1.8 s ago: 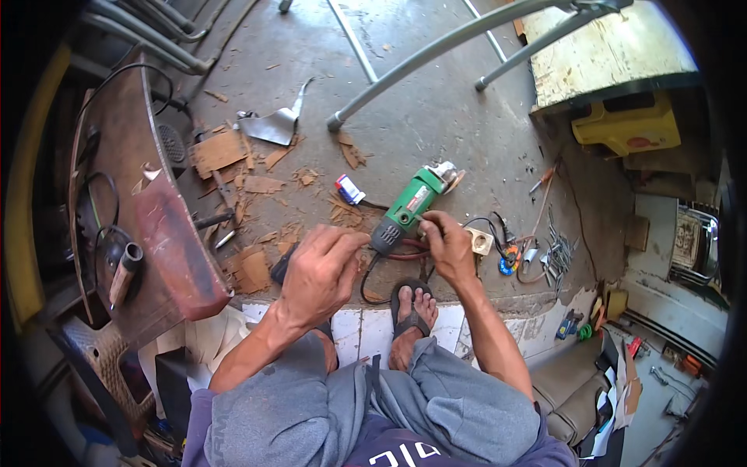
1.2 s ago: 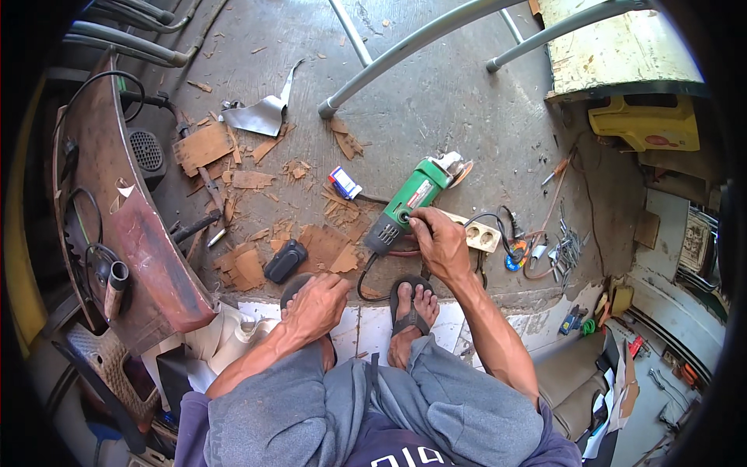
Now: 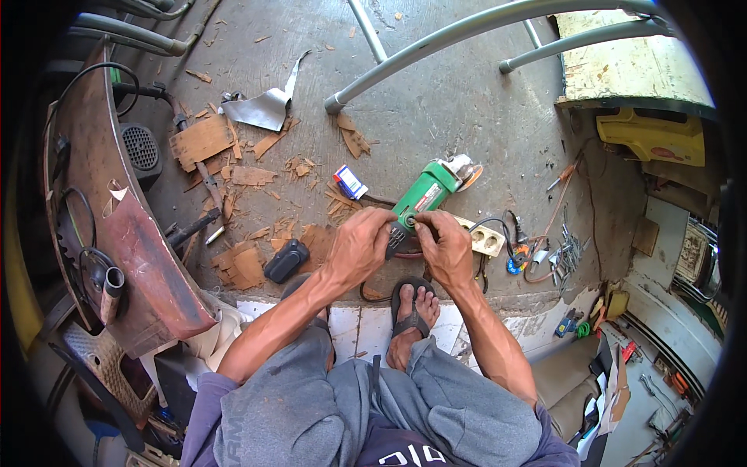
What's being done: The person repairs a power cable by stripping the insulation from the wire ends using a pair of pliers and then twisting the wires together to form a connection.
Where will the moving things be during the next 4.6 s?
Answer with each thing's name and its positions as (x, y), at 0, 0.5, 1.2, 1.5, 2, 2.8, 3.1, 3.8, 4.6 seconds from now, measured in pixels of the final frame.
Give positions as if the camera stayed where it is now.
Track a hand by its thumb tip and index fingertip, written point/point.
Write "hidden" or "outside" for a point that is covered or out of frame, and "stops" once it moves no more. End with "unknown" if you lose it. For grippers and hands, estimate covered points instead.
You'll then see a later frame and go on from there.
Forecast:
left hand: (387, 227)/(392, 217) (393, 222)/(397, 214) (392, 223)/(395, 214) (392, 224)/(395, 214) (393, 222)/(397, 214) (398, 228)/(399, 211) (403, 228)/(404, 210) (400, 225)/(400, 214) (404, 225)/(408, 211)
right hand: (422, 226)/(421, 217) (419, 226)/(418, 219) (423, 225)/(423, 213) (426, 220)/(427, 208) (419, 219)/(422, 216) (421, 220)/(420, 214) (541, 198)/(537, 195) (538, 197)/(538, 193) (461, 234)/(456, 220)

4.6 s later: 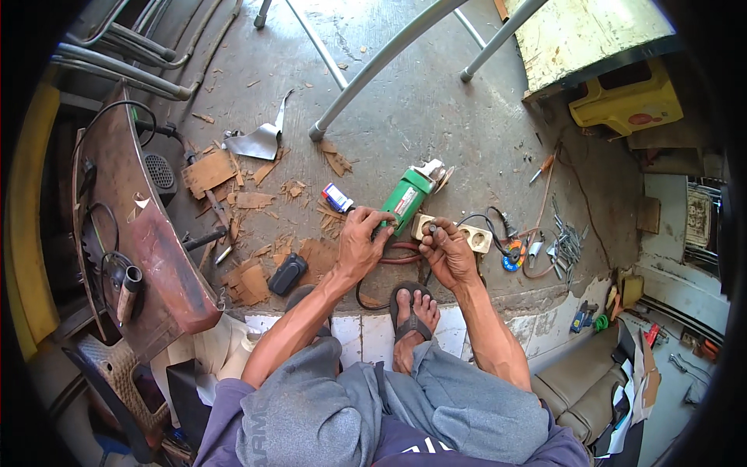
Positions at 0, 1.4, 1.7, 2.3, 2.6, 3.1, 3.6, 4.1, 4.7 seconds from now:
right hand: (441, 231)/(435, 219) (402, 226)/(403, 219) (407, 227)/(405, 219) (412, 231)/(407, 221) (406, 227)/(405, 223) (401, 224)/(402, 219) (401, 220)/(404, 213) stops

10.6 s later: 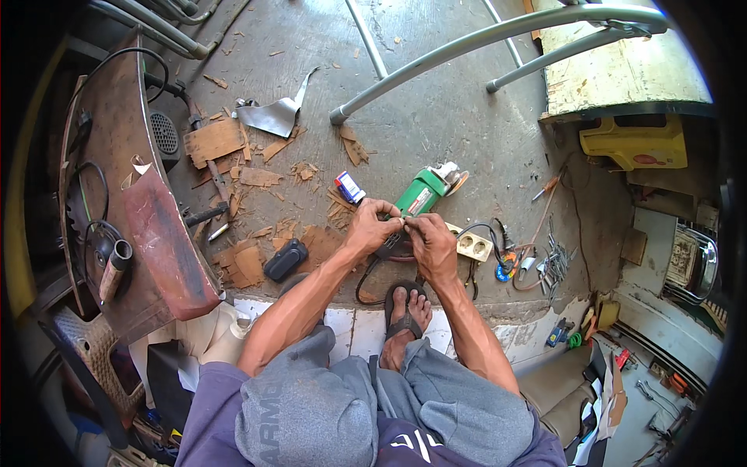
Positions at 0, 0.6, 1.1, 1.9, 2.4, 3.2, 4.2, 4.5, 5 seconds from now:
left hand: (401, 223)/(394, 217) (403, 229)/(399, 214) (404, 230)/(400, 215) (405, 231)/(401, 213) (407, 231)/(402, 214) (409, 236)/(402, 220) (404, 235)/(400, 221) (406, 233)/(411, 215) (405, 228)/(405, 208)
right hand: (411, 228)/(412, 219) (413, 223)/(412, 217) (415, 223)/(418, 220) (414, 222)/(422, 220) (414, 225)/(420, 221) (418, 228)/(424, 236) (416, 225)/(415, 235) (415, 222)/(411, 234) (410, 216)/(413, 216)

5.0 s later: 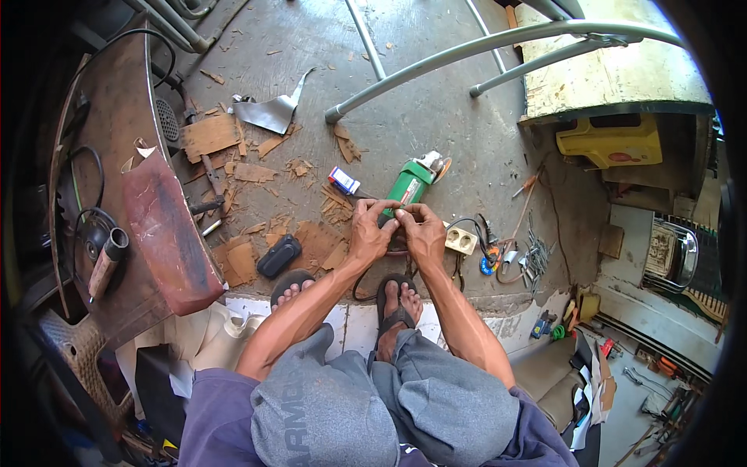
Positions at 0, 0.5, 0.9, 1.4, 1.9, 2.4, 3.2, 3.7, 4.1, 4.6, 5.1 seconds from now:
small carbon brush with spring and wire: hidden hidden (390, 211) hidden hidden hidden (406, 227) (401, 236) (392, 244) (391, 238) hidden
left hand: (395, 223)/(395, 204) (396, 222)/(395, 204) (393, 214)/(390, 206) (393, 215)/(391, 211) (386, 212)/(385, 206) (388, 210)/(393, 204) (403, 229)/(401, 220) (399, 241)/(394, 234) (389, 244)/(382, 243) (386, 239)/(382, 236) (378, 227)/(374, 225)
right hand: (400, 211)/(403, 212) (410, 216)/(409, 211) (413, 219)/(412, 213) (418, 221)/(415, 216) (430, 225)/(425, 220) (429, 228)/(423, 222) (416, 233)/(409, 222) (412, 239)/(406, 231) (401, 247)/(400, 240) (398, 243)/(396, 238) (404, 246)/(397, 241)

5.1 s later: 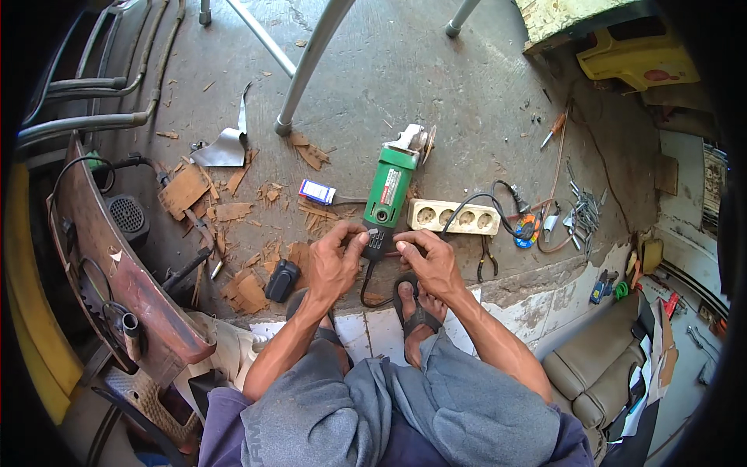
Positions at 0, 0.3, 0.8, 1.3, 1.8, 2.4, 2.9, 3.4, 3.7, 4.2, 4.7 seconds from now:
black and yellow pliers: (487, 259) (487, 259) (487, 259) (487, 259) (487, 259) (487, 259) (487, 259) (487, 259) (486, 250) (449, 280) (429, 286)
small carbon brush with spring and wire: hidden hidden hidden hidden hidden hidden (408, 241) (396, 258) (398, 259) (388, 267) (394, 271)
left hand: (364, 235)/(361, 232) (364, 223)/(360, 219) (369, 220)/(365, 214) (370, 219)/(367, 211) (365, 219)/(360, 212) (385, 231)/(382, 220) (404, 246)/(405, 228) (393, 256)/(388, 237) (385, 257)/(385, 243) (380, 258)/(388, 249) (387, 258)/(395, 251)
right hand: (403, 246)/(399, 240) (404, 247)/(400, 241) (407, 250)/(403, 243) (406, 249)/(401, 244) (406, 249)/(401, 244) (408, 247)/(403, 241) (419, 246)/(408, 241) (439, 260)/(442, 248) (475, 259)/(495, 240) (448, 283)/(455, 273) (421, 290)/(432, 283)

